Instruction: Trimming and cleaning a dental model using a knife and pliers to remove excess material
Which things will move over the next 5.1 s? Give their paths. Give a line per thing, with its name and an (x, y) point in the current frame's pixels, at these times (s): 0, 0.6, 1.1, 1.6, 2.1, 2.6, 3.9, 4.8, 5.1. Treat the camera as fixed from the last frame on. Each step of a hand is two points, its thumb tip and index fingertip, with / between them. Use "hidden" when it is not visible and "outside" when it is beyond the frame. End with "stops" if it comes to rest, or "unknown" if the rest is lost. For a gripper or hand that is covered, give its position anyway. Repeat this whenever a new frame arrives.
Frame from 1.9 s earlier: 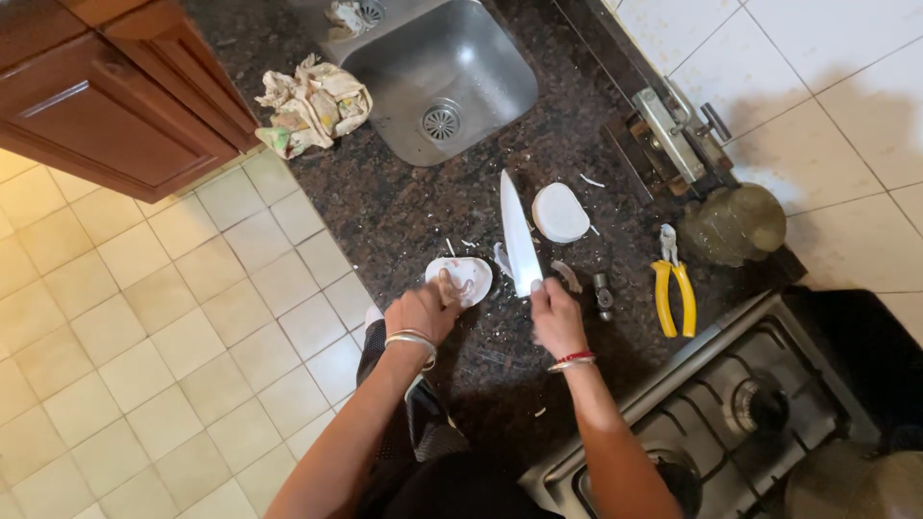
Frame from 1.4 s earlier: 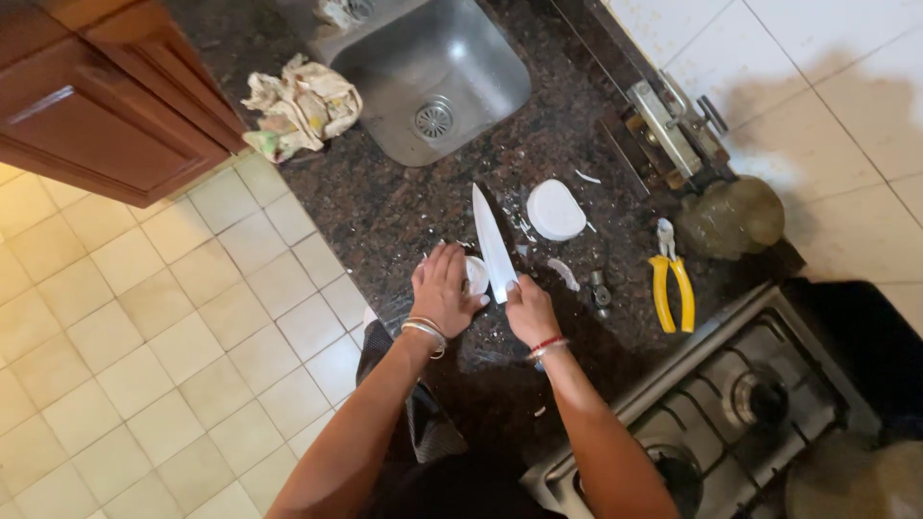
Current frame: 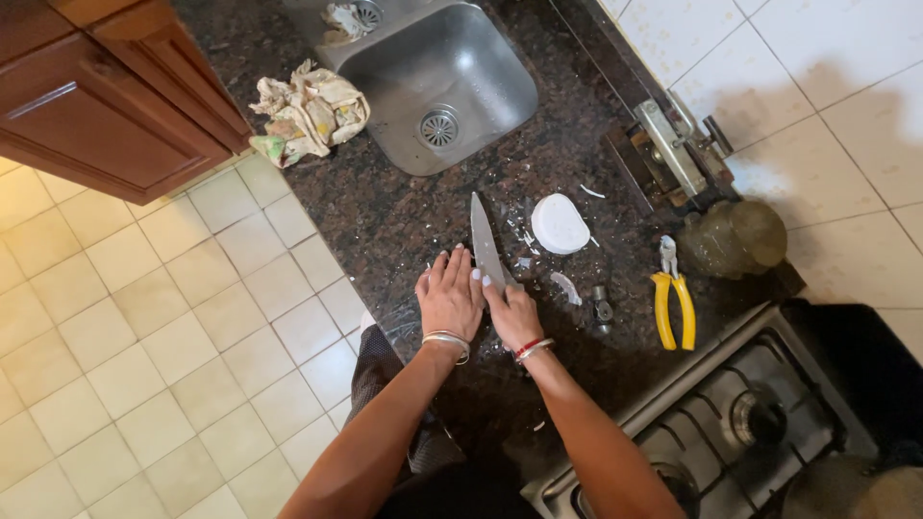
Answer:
large kitchen knife with black handle: (490, 267) (492, 274) (501, 272) (534, 245) (531, 257) (577, 314) (500, 277) (500, 222) (519, 226)
white plaster dental model with pink arch: hidden hidden (477, 286) (468, 294) (466, 296) (464, 294) (458, 296) (458, 325) (458, 325)
small metal hammer head: (601, 308) (601, 308) (601, 308) (601, 308) (601, 308) (601, 308) (601, 308) (612, 290) (663, 220)
left hand: (476, 274)/(467, 250) (477, 277)/(468, 248) (487, 281)/(470, 251) (447, 275)/(451, 261) (466, 317)/(435, 266) (473, 318)/(450, 267) (494, 302)/(488, 226) (552, 204)/(534, 239) (572, 226)/(520, 242)
right hand: (491, 281)/(500, 306) (493, 290)/(489, 315) (501, 292)/(496, 313) (536, 281)/(547, 278) (553, 303)/(547, 275) (627, 363)/(611, 328) (528, 273)/(535, 269) (611, 297)/(623, 286) (657, 231)/(687, 191)

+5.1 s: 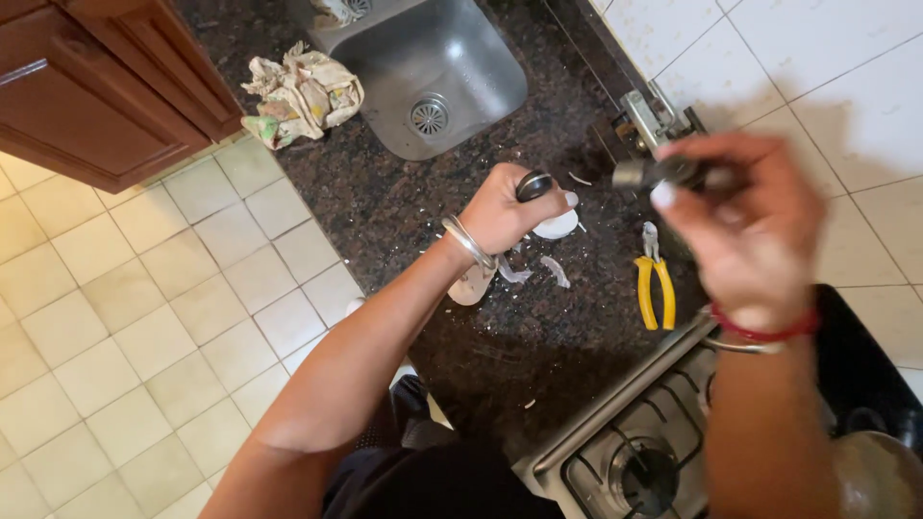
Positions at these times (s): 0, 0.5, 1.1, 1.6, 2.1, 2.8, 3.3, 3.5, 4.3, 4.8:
large kitchen knife with black handle: (522, 199) (534, 201) (532, 210) (427, 205) (463, 231) (518, 212) (499, 208) (501, 203) (480, 193) (409, 224)
small metal hammer head: (671, 174) (597, 127) (576, 146) (680, 165) (666, 179) (555, 176) (535, 160) (536, 163) (579, 137) (597, 248)
left hand: (573, 199)/(523, 214) (581, 196)/(538, 215) (580, 205)/(551, 219) (412, 139)/(392, 169) (488, 183)/(472, 221) (559, 203)/(529, 221) (537, 202)/(496, 226) (542, 194)/(503, 221) (524, 169)/(487, 203) (357, 156)/(352, 190)
right hand: (658, 194)/(687, 155) (614, 121)/(593, 95) (572, 148)/(559, 125) (707, 162)/(702, 152) (680, 179)/(684, 161) (561, 174)/(544, 153) (536, 173)/(513, 146) (532, 163)/(516, 151) (593, 143)/(575, 109) (603, 253)/(605, 239)

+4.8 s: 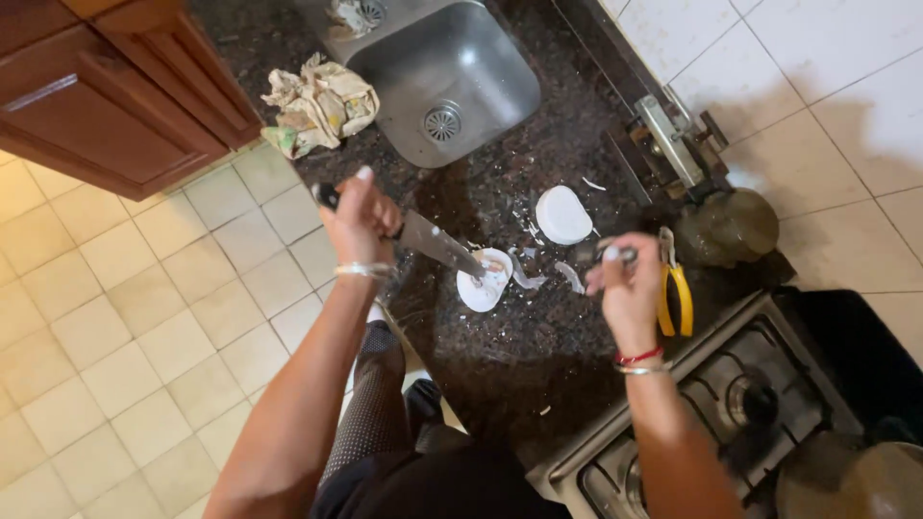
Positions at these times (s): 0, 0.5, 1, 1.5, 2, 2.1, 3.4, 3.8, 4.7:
large kitchen knife with black handle: (418, 235) (506, 258) (535, 256) (548, 248) (551, 239) (556, 224) (438, 214) (449, 266) (535, 294)
small metal hammer head: (606, 255) (626, 274) (697, 255) (615, 234) (629, 223) (610, 220) (628, 271) (589, 284) (586, 290)
left hand: (366, 169)/(361, 203) (561, 260)/(519, 284) (581, 272)/(549, 289) (585, 265)/(554, 275) (592, 253)/(550, 262) (587, 250)/(562, 257) (430, 154)/(406, 188) (490, 246)/(479, 259) (477, 311)/(473, 262)
right hand: (612, 259)/(614, 246) (639, 274)/(638, 267) (717, 270)/(733, 260) (624, 237)/(616, 216) (625, 217)/(619, 216) (630, 210)/(621, 206) (643, 267)/(641, 258) (579, 301)/(580, 297) (537, 317)/(536, 315)

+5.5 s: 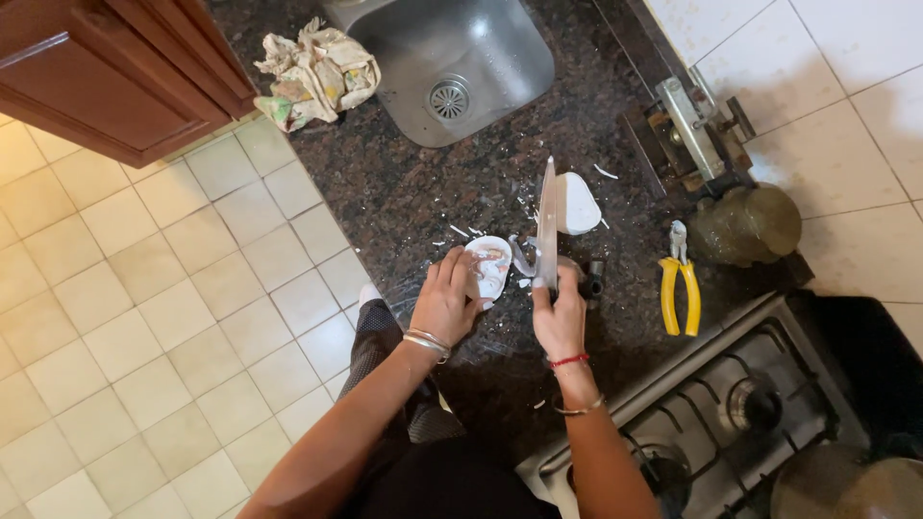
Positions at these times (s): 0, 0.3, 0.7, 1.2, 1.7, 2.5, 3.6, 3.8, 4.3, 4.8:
large kitchen knife with black handle: (547, 257) (524, 263) (519, 259) (521, 249) (522, 257) (519, 258) (547, 254) (549, 260) stops
left hand: (488, 305)/(470, 254) (488, 305)/(473, 256) (490, 303)/(479, 242) (487, 290)/(481, 242) (486, 290)/(482, 242) (488, 289)/(482, 241) (473, 290)/(457, 239) (474, 280)/(470, 258) (458, 241)/(455, 238) (473, 254)/(470, 251)
right hand: (540, 282)/(551, 269) (524, 277)/(519, 279) (521, 267)/(516, 276) (497, 259)/(522, 269) (507, 259)/(510, 272) (518, 256)/(508, 265) (543, 289)/(548, 277) (546, 300)/(558, 281) (542, 307)/(554, 288) (540, 305)/(553, 286)

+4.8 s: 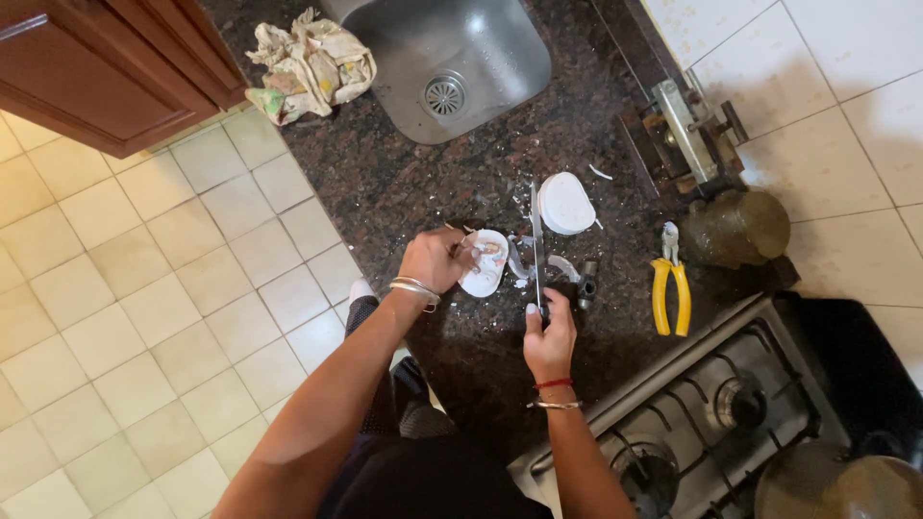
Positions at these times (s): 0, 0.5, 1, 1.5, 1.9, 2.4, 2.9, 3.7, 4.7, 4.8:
large kitchen knife with black handle: (539, 262) (537, 264) (544, 290) (527, 278) (518, 268) (518, 267) (519, 268) (510, 269) (521, 262) (521, 263)
white plaster dental model with pink arch: (483, 262) (483, 262) (494, 266) (494, 284) (498, 285) stops
left hand: (468, 254)/(465, 250) (447, 243)/(465, 219) (508, 313)/(498, 251) (477, 300)/(491, 256) (491, 314)/(497, 227) (485, 282)/(503, 233) (483, 300)/(508, 232) (495, 303)/(495, 235) (486, 308)/(502, 220) (485, 302)/(509, 222)
right hand: (535, 305)/(547, 287) (537, 307)/(548, 291) (544, 320)/(533, 321) (532, 298)/(534, 304) (534, 295)/(539, 296) (535, 286)/(544, 287) (542, 290)/(544, 289) (531, 292)/(538, 289) (543, 289)/(551, 289) (543, 286)/(551, 288)

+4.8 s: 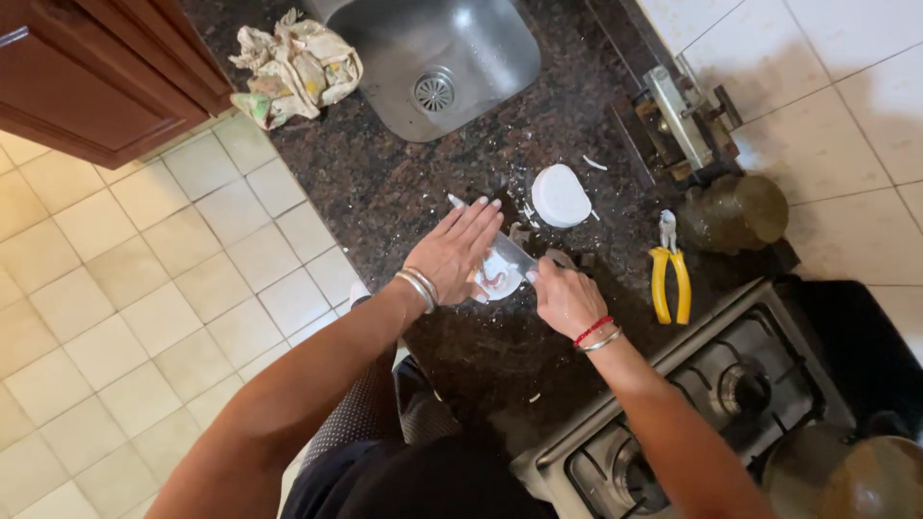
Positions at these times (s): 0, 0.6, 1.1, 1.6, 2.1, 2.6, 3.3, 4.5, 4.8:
large kitchen knife with black handle: (515, 257) (516, 256) (536, 263) (553, 233) (542, 254) (556, 296) (526, 253) stops
white plaster dental model with pink arch: (498, 275) (497, 277) (496, 272) (498, 273) (493, 271) (510, 274) (491, 261) (499, 259) (482, 249)
left hand: (480, 298)/(500, 216) (479, 289)/(502, 221) (481, 302)/(485, 216) (473, 294)/(484, 243) (485, 302)/(470, 249) (491, 313)/(510, 262) (487, 282)/(478, 236) (522, 266)/(500, 222) (518, 253)/(506, 214)
right hand: (537, 278)/(546, 280) (537, 276)/(544, 279) (537, 283)/(533, 285) (552, 265)/(553, 271) (544, 290)/(548, 286) (550, 323)/(547, 322) (528, 260)/(527, 280) (533, 264)/(525, 280) (531, 261)/(515, 283)

